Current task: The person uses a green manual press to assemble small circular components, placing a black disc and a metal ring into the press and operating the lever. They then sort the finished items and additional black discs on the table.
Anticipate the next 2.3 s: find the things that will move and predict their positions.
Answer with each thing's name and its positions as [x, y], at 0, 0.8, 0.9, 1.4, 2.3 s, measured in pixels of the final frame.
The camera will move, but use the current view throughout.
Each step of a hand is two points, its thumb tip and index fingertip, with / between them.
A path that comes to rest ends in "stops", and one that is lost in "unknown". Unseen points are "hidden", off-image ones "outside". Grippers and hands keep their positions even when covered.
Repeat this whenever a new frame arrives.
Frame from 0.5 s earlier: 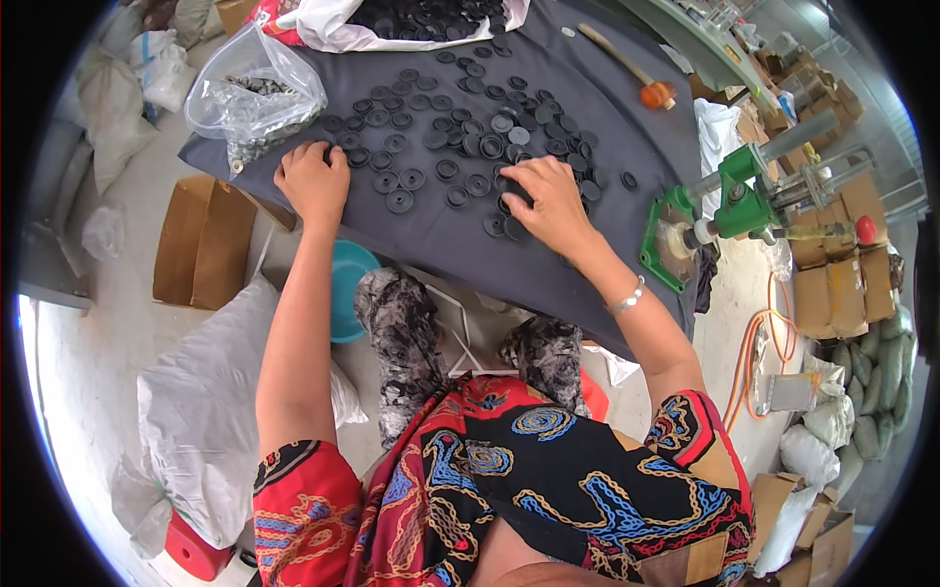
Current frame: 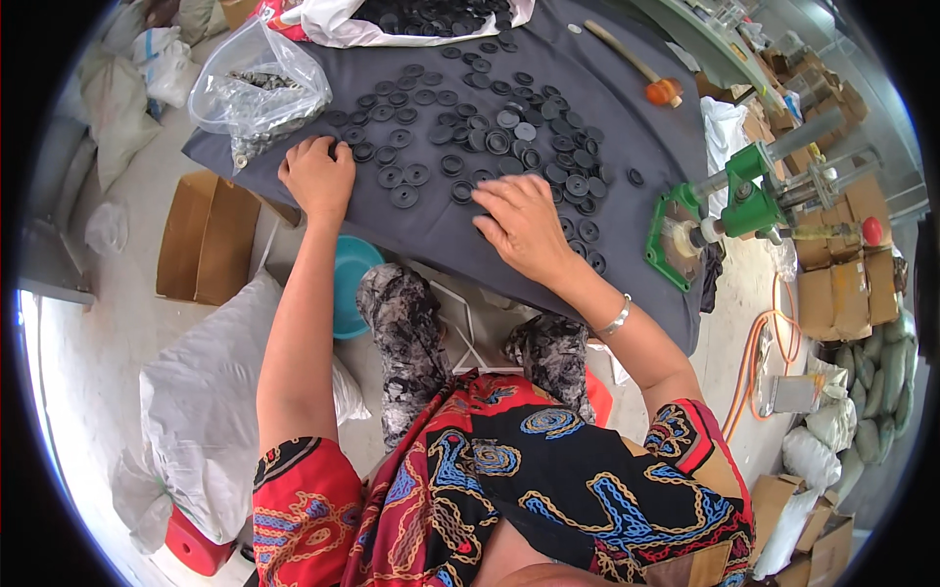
black disc: hidden [443, 127] [436, 140] [429, 150] [429, 150]
right hand: [477, 226]/[477, 194] [450, 136]/[447, 132] [438, 144]/[442, 139] [482, 116]/[479, 111] [457, 138]/[457, 139]

